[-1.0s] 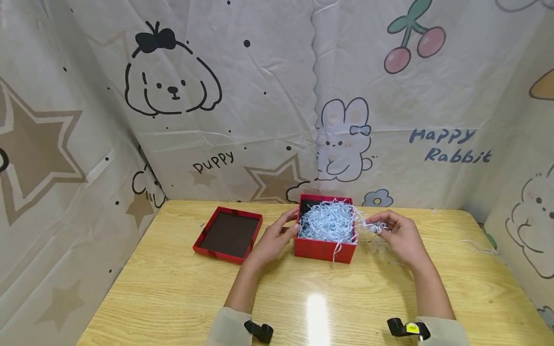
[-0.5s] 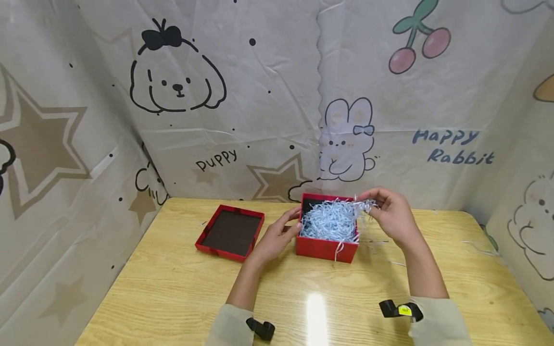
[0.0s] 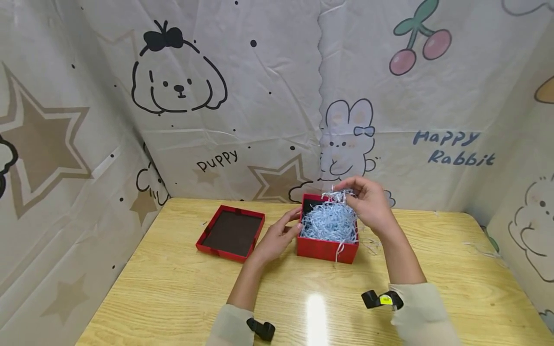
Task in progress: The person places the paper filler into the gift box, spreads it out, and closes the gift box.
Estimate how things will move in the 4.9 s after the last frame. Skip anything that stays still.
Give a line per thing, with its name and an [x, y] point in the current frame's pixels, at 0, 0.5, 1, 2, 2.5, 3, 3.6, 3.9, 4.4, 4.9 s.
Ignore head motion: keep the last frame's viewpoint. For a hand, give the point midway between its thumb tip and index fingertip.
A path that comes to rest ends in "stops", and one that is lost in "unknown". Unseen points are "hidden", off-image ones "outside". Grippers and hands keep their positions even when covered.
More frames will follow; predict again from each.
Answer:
right hand: [339, 193] [319, 209] [326, 206] [373, 237] [371, 241] [376, 233] [359, 205] [343, 200] [358, 204] [360, 213]

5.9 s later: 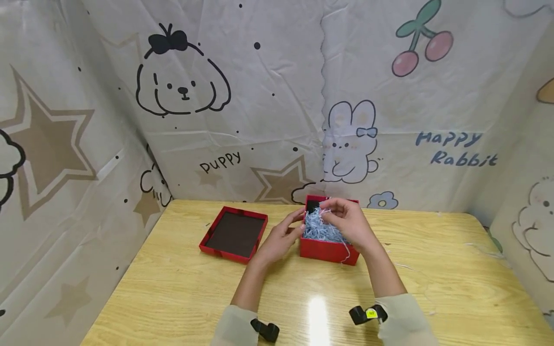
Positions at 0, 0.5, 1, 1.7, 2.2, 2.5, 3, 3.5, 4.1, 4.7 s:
light blue shredded paper filler: [324, 228] [321, 230] [322, 229] [324, 223] [328, 220] [327, 221] [332, 223] [329, 226] [325, 227] [346, 225]
left hand: [304, 215] [304, 215] [304, 215] [304, 216] [304, 216] [304, 215] [304, 215] [305, 216] [293, 211] [197, 213]
right hand: [320, 210] [311, 218] [314, 218] [329, 221] [313, 222] [315, 221] [343, 189] [327, 203] [315, 208] [293, 214]

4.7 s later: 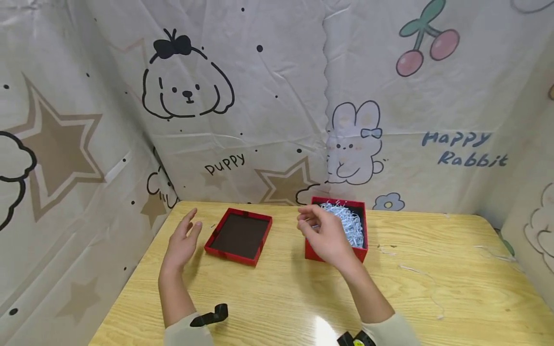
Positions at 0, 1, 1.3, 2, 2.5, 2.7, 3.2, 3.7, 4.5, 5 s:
red gift box lid with ribbon bow: [239, 236] [239, 237] [236, 227] [273, 203] [315, 201] [326, 204] [341, 204] [343, 197] [342, 212] [337, 215]
left hand: [202, 214] [212, 237] [208, 229] [242, 209] [284, 209] [295, 211] [308, 213] [308, 205] [319, 216] [316, 228]
right hand: [296, 216] [257, 252] [256, 243] [298, 217] [344, 215] [355, 218] [371, 217] [374, 210] [367, 223] [357, 233]

